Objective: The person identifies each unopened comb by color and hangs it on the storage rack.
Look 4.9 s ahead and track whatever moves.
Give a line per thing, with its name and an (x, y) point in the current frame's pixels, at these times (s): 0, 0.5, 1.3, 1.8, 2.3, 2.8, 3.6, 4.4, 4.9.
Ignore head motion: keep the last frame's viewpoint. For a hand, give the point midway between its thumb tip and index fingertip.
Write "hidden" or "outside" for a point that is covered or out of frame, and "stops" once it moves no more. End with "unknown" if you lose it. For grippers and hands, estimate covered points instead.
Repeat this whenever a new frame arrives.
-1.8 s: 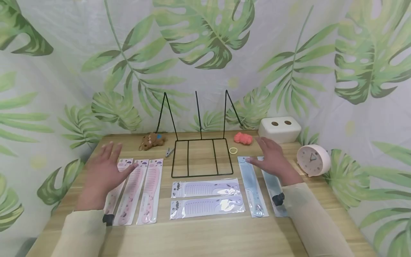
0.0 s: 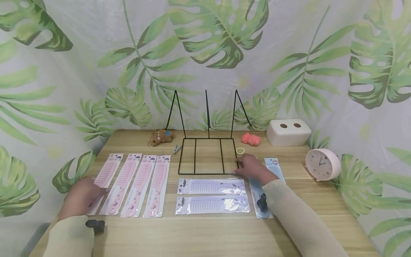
pink packaged comb: (105, 183) (113, 174) (128, 158) (141, 157) (145, 155) (147, 150) (174, 124) (178, 118) (179, 118)

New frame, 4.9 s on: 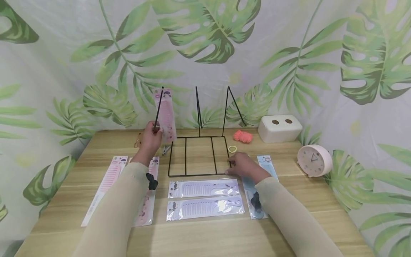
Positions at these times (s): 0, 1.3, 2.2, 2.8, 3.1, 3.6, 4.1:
pink packaged comb: (105, 188) (108, 191) (109, 173) (110, 159) (124, 158) (135, 157) (137, 156)
left hand: (154, 127) (102, 180) unknown

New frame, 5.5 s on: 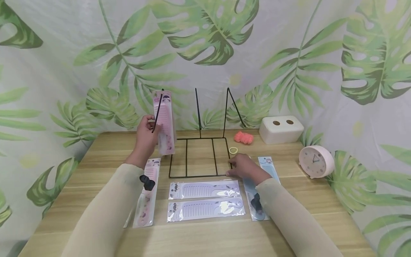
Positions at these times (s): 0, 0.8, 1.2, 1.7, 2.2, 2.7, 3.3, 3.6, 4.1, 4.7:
pink packaged comb: (127, 194) (127, 194) (127, 194) (127, 194) (127, 194) (128, 194) (118, 193) (119, 191) (116, 179) (135, 160)
left hand: (152, 122) (154, 123) (154, 127) (151, 131) (137, 157) (120, 181) (110, 185) (111, 181) (106, 166) (123, 158)

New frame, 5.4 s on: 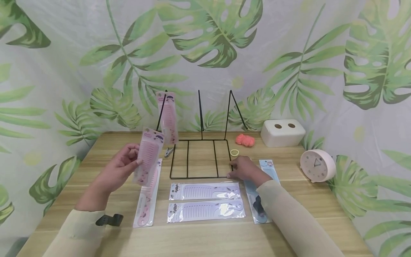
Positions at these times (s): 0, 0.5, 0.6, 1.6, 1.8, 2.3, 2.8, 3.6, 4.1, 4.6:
pink packaged comb: (148, 157) (153, 153) (155, 151) (168, 125) (168, 123) stops
pink packaged comb: (148, 193) (148, 193) (148, 193) (148, 193) (148, 193) (148, 193) (148, 193) (143, 195) (133, 192) (132, 189)
left hand: (136, 156) (142, 149) (145, 145) (155, 128) (157, 127) (156, 128) (155, 134) (138, 181) (127, 179) (126, 173)

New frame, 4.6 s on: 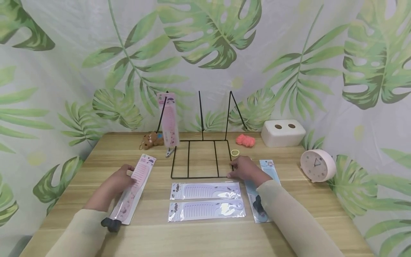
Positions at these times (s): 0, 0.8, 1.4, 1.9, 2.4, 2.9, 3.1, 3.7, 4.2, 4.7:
pink packaged comb: (134, 188) (140, 157) (153, 159) (155, 157) (157, 157) (160, 144) (164, 137) (167, 126) (168, 122) (169, 122)
left hand: (128, 173) (128, 153) (141, 156) (142, 153) (143, 153) (147, 141) (149, 135) (154, 127) stops

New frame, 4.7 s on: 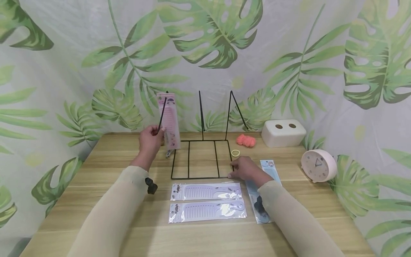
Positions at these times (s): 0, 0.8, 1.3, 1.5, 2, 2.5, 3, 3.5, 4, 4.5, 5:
blue packaged comb: (272, 173) (272, 173) (272, 173) (272, 173) (272, 173) (272, 173) (272, 173) (275, 191) (277, 189) (279, 181) (277, 153)
left hand: (156, 129) (167, 166) (169, 170) stops
right hand: (221, 169) (221, 169) (221, 169) (221, 169) (221, 169) (221, 171) (240, 162) (267, 178) (270, 178) (275, 166) (277, 147)

